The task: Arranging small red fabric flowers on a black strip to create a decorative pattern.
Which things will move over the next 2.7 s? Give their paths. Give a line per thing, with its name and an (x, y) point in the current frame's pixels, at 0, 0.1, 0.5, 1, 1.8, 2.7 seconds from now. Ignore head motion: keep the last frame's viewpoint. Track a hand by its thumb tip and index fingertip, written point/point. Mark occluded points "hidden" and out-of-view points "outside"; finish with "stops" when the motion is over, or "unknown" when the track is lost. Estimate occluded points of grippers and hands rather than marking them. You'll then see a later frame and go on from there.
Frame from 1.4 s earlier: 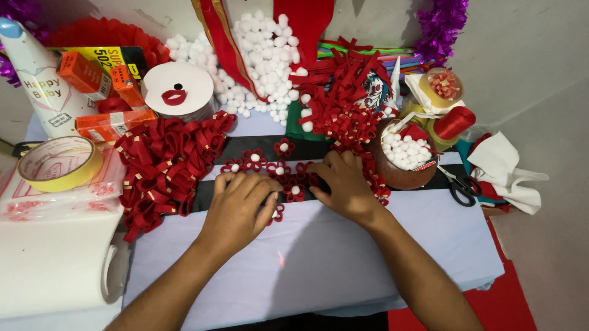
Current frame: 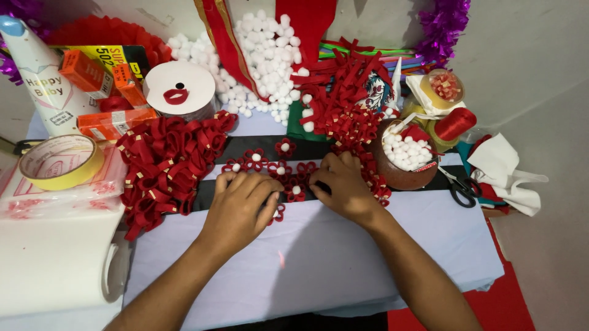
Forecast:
right hand: (312, 187)/(313, 184) (312, 186)/(314, 184) (318, 177)/(315, 172) (327, 170)/(324, 171) (447, 129)/(439, 125) (427, 131)/(430, 126)

